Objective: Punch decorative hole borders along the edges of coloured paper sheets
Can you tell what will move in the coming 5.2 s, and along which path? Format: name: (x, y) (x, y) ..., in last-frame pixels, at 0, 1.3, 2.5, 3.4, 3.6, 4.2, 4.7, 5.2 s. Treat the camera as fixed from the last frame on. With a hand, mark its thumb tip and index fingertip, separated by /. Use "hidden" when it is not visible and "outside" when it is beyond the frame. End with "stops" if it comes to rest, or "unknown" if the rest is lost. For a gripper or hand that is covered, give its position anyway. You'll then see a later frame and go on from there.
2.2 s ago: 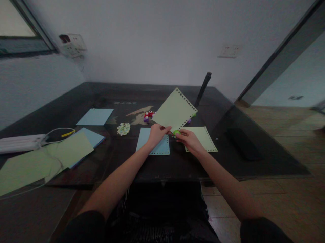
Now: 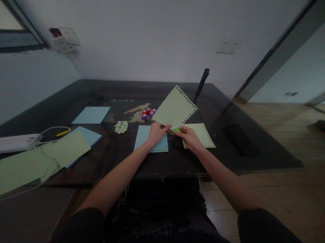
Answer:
pale green perforated paper sheet: (175, 109) (170, 106) (169, 105) (165, 104) (167, 106) (169, 106) (172, 109) (174, 112)
green craft hole punch: (176, 130) (177, 129) (177, 128) (194, 119) (203, 109) (195, 114) hidden hidden
left hand: (171, 126)/(170, 128) (168, 122)/(167, 126) (167, 122)/(167, 125) (165, 119)/(164, 125) (165, 120)/(165, 126) (165, 120)/(164, 127) (166, 122)/(165, 126) (167, 123)/(167, 126)
right hand: (174, 132)/(175, 131) (177, 129)/(176, 127) (179, 126)/(177, 128) (190, 119)/(192, 115) (200, 110)/(203, 107) (189, 115)/(191, 115) (191, 116)/(191, 115) (188, 110)/(187, 113)

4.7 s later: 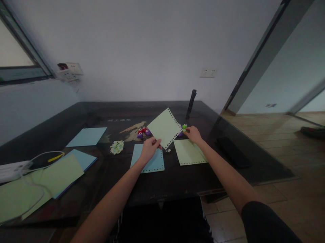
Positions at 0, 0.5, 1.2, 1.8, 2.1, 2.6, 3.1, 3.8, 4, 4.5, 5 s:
pale green perforated paper sheet: (165, 128) (168, 130) (187, 136) (191, 150) stops
left hand: (161, 140)/(160, 144) (162, 141)/(162, 144) (174, 140)/(173, 137) (180, 153)/(181, 152) (180, 155)/(181, 153) (180, 155)/(180, 152) (180, 155)/(180, 152) (180, 154)/(180, 151) (179, 151)/(180, 147) (139, 148)/(141, 145) (144, 152)/(144, 143)
right hand: (184, 132)/(185, 131) (180, 128)/(180, 130) (200, 140)/(201, 135) (205, 151)/(202, 147) (204, 152)/(201, 149) (204, 152)/(201, 150) (204, 153)/(201, 150) (204, 152)/(201, 150) (205, 149)/(203, 146) (159, 146)/(157, 141) (158, 148)/(157, 144)

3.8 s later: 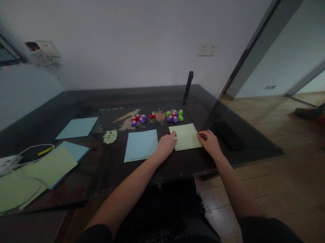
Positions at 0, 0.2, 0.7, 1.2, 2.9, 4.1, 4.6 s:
light blue perforated paper sheet: (141, 145) (141, 145) (141, 145) (142, 145) (151, 122) (159, 124) (162, 125)
left hand: (176, 140)/(176, 137) (175, 137)/(175, 133) (133, 137)/(135, 133) (139, 140)/(139, 132) (139, 122)/(140, 127) (148, 129)/(147, 133) (148, 130)/(148, 134)
right hand: (199, 137)/(197, 136) (201, 134)/(199, 131) (154, 134)/(152, 128) (153, 135)/(152, 131) (161, 124)/(161, 125) (167, 130)/(167, 129) (169, 130)/(169, 130)

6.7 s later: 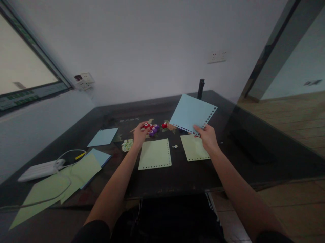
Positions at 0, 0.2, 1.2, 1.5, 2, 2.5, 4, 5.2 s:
light blue perforated paper sheet: (192, 115) (190, 117) (184, 120) (185, 119) (185, 119) (185, 119) (183, 123) (184, 125)
red craft hole punch: (146, 126) (164, 134) (165, 137) stops
left hand: (150, 128)/(148, 124) (165, 134)/(164, 131) (166, 137)/(165, 134) stops
right hand: (193, 126)/(194, 125) (190, 128)/(192, 126) (186, 131)/(186, 130) (186, 131)/(187, 130) (186, 131)/(186, 130) (186, 132)/(186, 129) (184, 134)/(186, 133) (185, 134)/(186, 133)

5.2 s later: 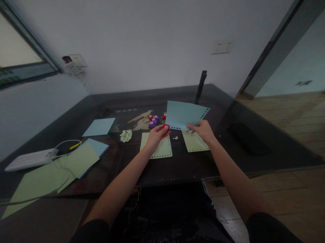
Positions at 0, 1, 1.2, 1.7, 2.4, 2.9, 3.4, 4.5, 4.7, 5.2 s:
light blue perforated paper sheet: (185, 116) (185, 117) (186, 117) (186, 118) (197, 121) (198, 125) (197, 125) (196, 126) (189, 124) (187, 123)
red craft hole punch: (166, 128) (166, 128) (166, 128) (166, 128) (174, 130) (176, 135) (176, 136) (176, 135) (177, 134) (180, 135)
left hand: (168, 127)/(168, 126) (168, 127)/(168, 125) (168, 127)/(168, 125) (168, 127)/(168, 126) (176, 130)/(176, 128) (180, 135)/(179, 135) (180, 135)/(180, 135) (181, 136)/(181, 134) (181, 135)/(181, 134) (183, 138)/(183, 134)
right hand: (186, 126)/(187, 125) (187, 127)/(187, 125) (186, 127)/(187, 125) (187, 127)/(188, 125) (196, 131)/(197, 127) (197, 137)/(198, 135) (197, 138)/(198, 135) (204, 132)/(210, 125) (200, 136)/(201, 136) (179, 136)/(180, 136)

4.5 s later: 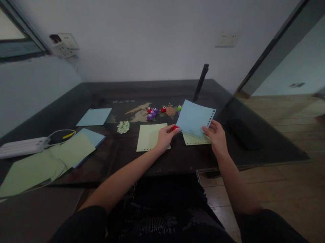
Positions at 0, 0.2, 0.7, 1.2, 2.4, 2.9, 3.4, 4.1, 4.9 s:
light blue perforated paper sheet: (195, 120) (189, 118) (187, 117) (191, 113) (191, 119) (195, 114) (197, 114) (198, 114) (206, 111)
red craft hole punch: (175, 128) (176, 127) (179, 127) (176, 129) (175, 127) (172, 126) (169, 125) (168, 122) (170, 125)
left hand: (180, 129)/(179, 128) (180, 128)/(180, 127) (182, 131)/(182, 127) (180, 130)/(181, 129) (178, 127)/(178, 126) (172, 124)/(174, 123) (166, 121)/(175, 124) (174, 123)/(173, 124) (173, 126)/(173, 125)
right hand: (203, 126)/(209, 120) (199, 130)/(200, 130) (178, 129)/(179, 129) (177, 128)/(180, 129) (197, 124)/(198, 120) (200, 121)/(201, 117) (202, 120)/(203, 117) (202, 121)/(204, 117) (211, 117)/(211, 115)

